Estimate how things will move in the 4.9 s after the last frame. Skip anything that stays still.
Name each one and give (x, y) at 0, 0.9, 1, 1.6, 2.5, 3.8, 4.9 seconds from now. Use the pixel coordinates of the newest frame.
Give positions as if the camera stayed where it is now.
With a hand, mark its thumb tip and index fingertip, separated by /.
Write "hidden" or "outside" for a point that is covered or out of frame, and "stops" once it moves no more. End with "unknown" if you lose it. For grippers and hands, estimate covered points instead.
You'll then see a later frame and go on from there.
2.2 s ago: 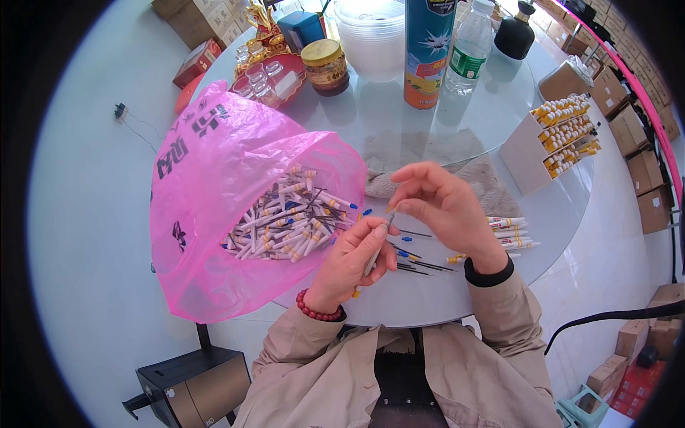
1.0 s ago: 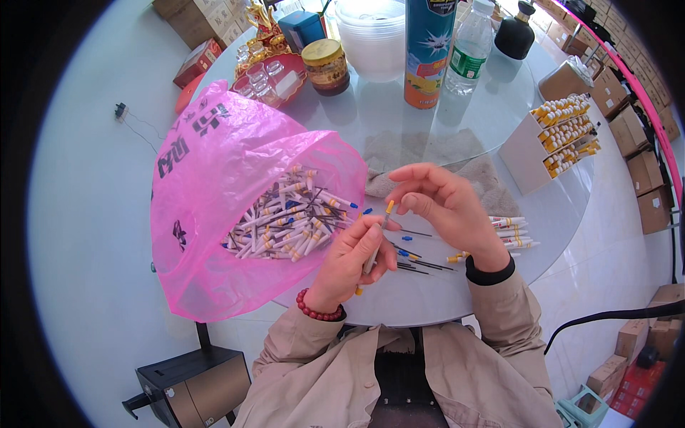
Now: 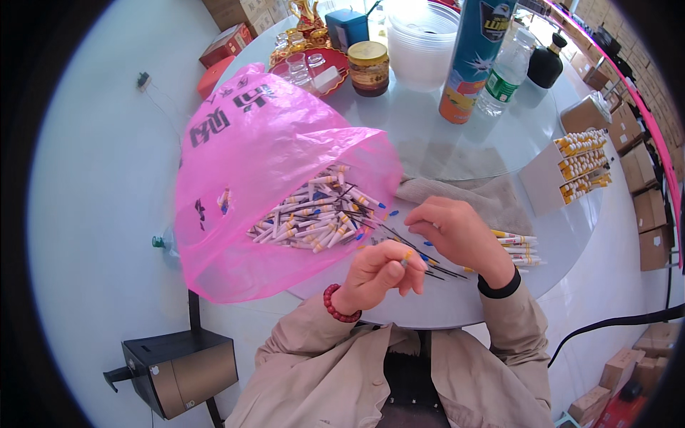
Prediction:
white pen with yellow clip and clicker: (404, 264) (407, 266) (406, 266) (414, 258) (417, 257) (410, 260) (409, 261)
white lower pen barrel with yellow rings: hidden (355, 214) (360, 210) (469, 212) (461, 209) (427, 234) (421, 234)
left hand: (393, 267)/(419, 265) (399, 264)/(423, 268) (399, 263)/(423, 267) (412, 250)/(431, 256) (417, 248)/(432, 258) (410, 244)/(425, 242) (402, 236)/(422, 232)
right hand: (416, 228)/(415, 222) (352, 219)/(351, 207) (355, 215)/(354, 203) (468, 215)/(457, 199) (460, 214)/(455, 194) (419, 247)/(414, 228) (428, 243)/(423, 236)

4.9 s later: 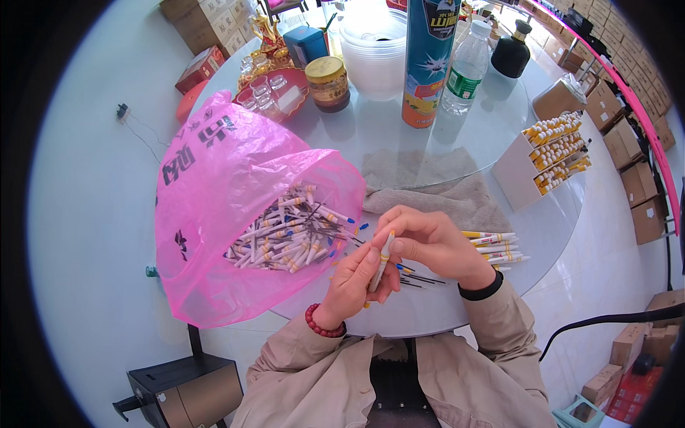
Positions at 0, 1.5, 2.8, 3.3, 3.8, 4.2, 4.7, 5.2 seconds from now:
left hand: (369, 250)/(391, 243) (375, 246)/(399, 249) (384, 260)/(405, 267) (381, 258)/(402, 266) (381, 258)/(399, 269) (383, 259)/(400, 268) (387, 257)/(399, 264) (382, 251)/(401, 255)
right hand: (393, 255)/(387, 249) (390, 246)/(391, 246) (394, 241)/(385, 244) (393, 238)/(385, 243) (392, 239)/(388, 245) (393, 238)/(387, 242) (393, 242)/(391, 239) (395, 230)/(390, 236)

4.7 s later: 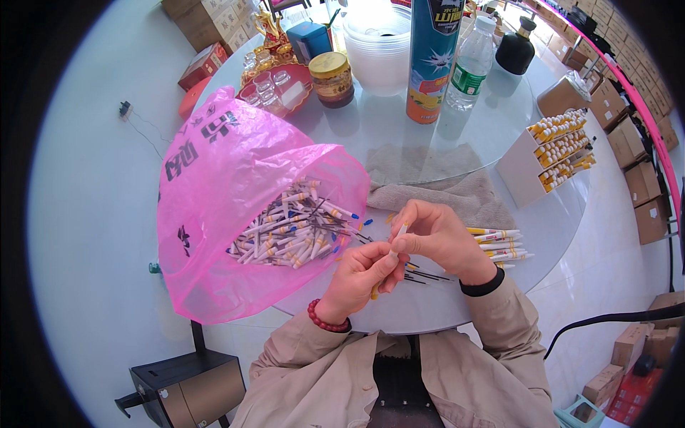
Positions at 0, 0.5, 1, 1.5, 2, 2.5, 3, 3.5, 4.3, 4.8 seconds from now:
white pen with yellow clip and clicker: (385, 270) (383, 270) (371, 243) (372, 237) (372, 226) (380, 224) (380, 225) (381, 236) (355, 263) (376, 277)
white lower pen barrel with yellow rings: (399, 238) (396, 239) (407, 212) (411, 207) (414, 209) (418, 213) (416, 217) (412, 243) (353, 293) (347, 271)
left hand: (391, 253)/(403, 260) (386, 247)/(406, 251) (320, 226)/(364, 239) (304, 227)/(365, 228) (312, 222)/(355, 219) (332, 220)/(360, 221) (336, 220)/(364, 227) (356, 223)/(378, 238) (348, 232)/(364, 217) (404, 294)/(426, 284)
right hand: (397, 238)/(395, 235) (400, 225)/(394, 232) (414, 207)/(404, 205) (419, 202)/(407, 198) (412, 210)/(415, 205) (409, 219)/(422, 212) (406, 230)/(422, 216) (400, 262)/(416, 238) (420, 207)/(421, 203) (411, 215)/(411, 209)

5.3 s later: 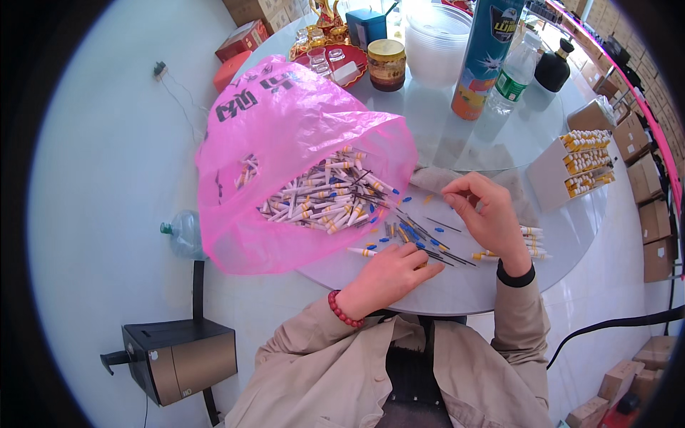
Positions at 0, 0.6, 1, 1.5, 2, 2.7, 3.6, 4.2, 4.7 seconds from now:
white pen with yellow clip and clicker: (390, 258) (373, 256) (372, 257) (371, 258) (371, 258) (384, 269) stops
left hand: (416, 276)/(439, 266) (396, 279)/(406, 269) (393, 278)/(406, 269) (395, 278)/(412, 272) (399, 277)/(413, 270) (329, 256)/(336, 235) (332, 263)/(342, 246) (333, 261)/(346, 241) (364, 252)/(365, 233)
right hand: (450, 198)/(451, 192) (463, 205)/(464, 199) (541, 194)/(542, 188) (582, 151)/(583, 141) (572, 141)/(576, 139) (349, 218)/(335, 212) (326, 165)/(313, 156) (329, 165)/(317, 153) (319, 144)/(315, 135)

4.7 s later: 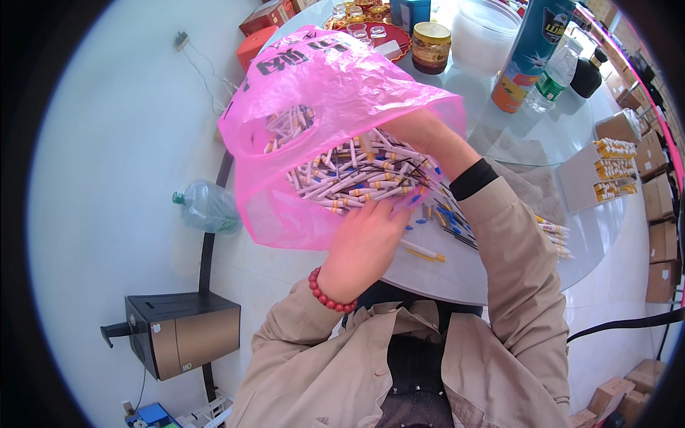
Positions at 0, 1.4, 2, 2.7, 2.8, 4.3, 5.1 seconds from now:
white upper pen barrel with yellow clip: hidden (448, 167) (442, 167) (480, 220) (481, 222) (472, 223) (474, 223)
bunch of white and yellow pens: (552, 228) (552, 228) (534, 222) (531, 231) (532, 231) (607, 235) (624, 231)
left hand: (399, 233)/(402, 212) (441, 151)/(459, 149) (434, 147)/(451, 150) (485, 227)/(485, 215) (484, 229)/(485, 217) (469, 226)/(478, 218) (469, 225)/(478, 218)
right hand: (361, 116)/(356, 107) (518, 201)/(518, 194) (534, 248)/(539, 215) (538, 256)/(537, 223) (538, 255)/(537, 224) (603, 224)/(609, 217) (626, 216)/(629, 214)

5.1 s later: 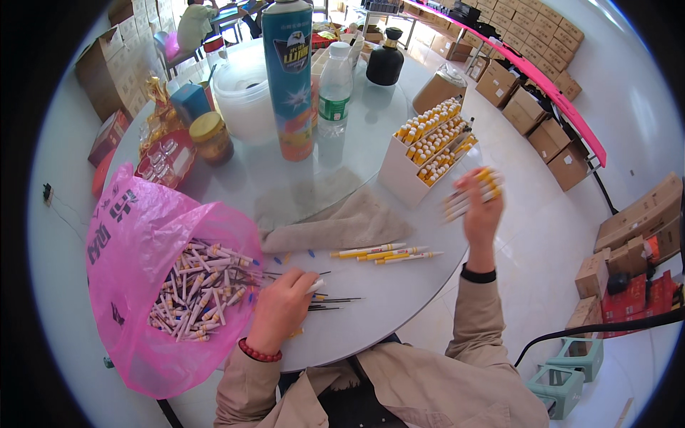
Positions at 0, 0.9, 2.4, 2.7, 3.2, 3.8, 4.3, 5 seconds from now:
bunch of white and yellow pens: (473, 195) (482, 120) (461, 140) stops
pair of white and yellow pens: hidden hidden hidden hidden (475, 145) (475, 145) (475, 145) (513, 118)
right hand: (472, 176)/(475, 171) (477, 98)/(487, 97) (462, 106)/(470, 95) (468, 106)/(468, 102) (496, 92)/(491, 83) (506, 297)/(518, 289) (476, 110)/(472, 105) (519, 90)/(516, 84)

